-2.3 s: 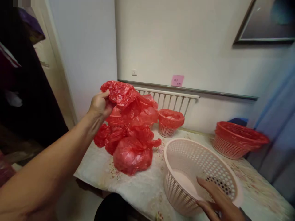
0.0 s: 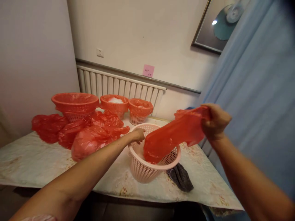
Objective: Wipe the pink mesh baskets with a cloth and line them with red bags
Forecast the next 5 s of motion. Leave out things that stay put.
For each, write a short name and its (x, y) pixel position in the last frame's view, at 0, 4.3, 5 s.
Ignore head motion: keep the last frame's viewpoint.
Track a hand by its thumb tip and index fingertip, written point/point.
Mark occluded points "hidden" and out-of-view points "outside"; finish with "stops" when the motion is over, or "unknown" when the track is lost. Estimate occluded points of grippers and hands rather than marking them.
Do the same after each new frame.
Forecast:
red plastic bag: (174, 134) (152, 139) (153, 143)
left hand: (147, 134)/(148, 131) (137, 122)/(136, 123) (130, 137)/(134, 136)
right hand: (201, 112)/(196, 107) (169, 133)/(170, 133) (177, 147)/(176, 145)

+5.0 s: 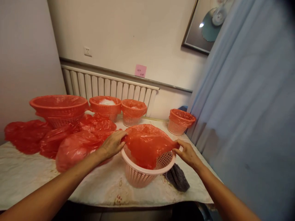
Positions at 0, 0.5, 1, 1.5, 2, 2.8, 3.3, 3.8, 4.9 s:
red plastic bag: (147, 145) (148, 146) (148, 150) (147, 149) (148, 150) (147, 150) (148, 150) (148, 152) (147, 150)
left hand: (123, 141)/(128, 139) (128, 156)/(131, 148) unknown
right hand: (172, 148)/(171, 146) (174, 166)/(175, 168) (171, 174)/(169, 176) (170, 174)/(168, 177) (171, 172)/(169, 171) (157, 170)/(162, 172) (158, 171)/(164, 173) (162, 178)/(163, 168) (146, 179)/(153, 177)

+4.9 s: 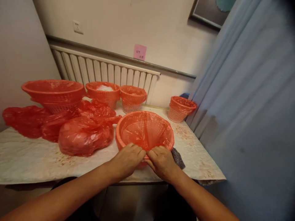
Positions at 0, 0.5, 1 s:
left hand: (141, 158)/(140, 159) (139, 156)/(138, 157) (136, 154)/(134, 158)

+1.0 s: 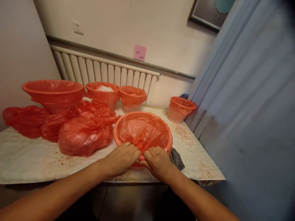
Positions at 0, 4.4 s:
red plastic bag: (143, 134) (157, 161)
empty pink mesh basket: (143, 141) (158, 162)
left hand: (135, 154)/(133, 157) (133, 152)/(134, 130)

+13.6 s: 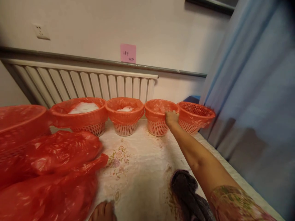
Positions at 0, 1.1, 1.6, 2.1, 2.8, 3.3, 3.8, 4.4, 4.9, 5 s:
red-lined pink mesh basket with white contents: (125, 115) (125, 115) (125, 116) (125, 122) (140, 204) outside (139, 220) outside outside outside

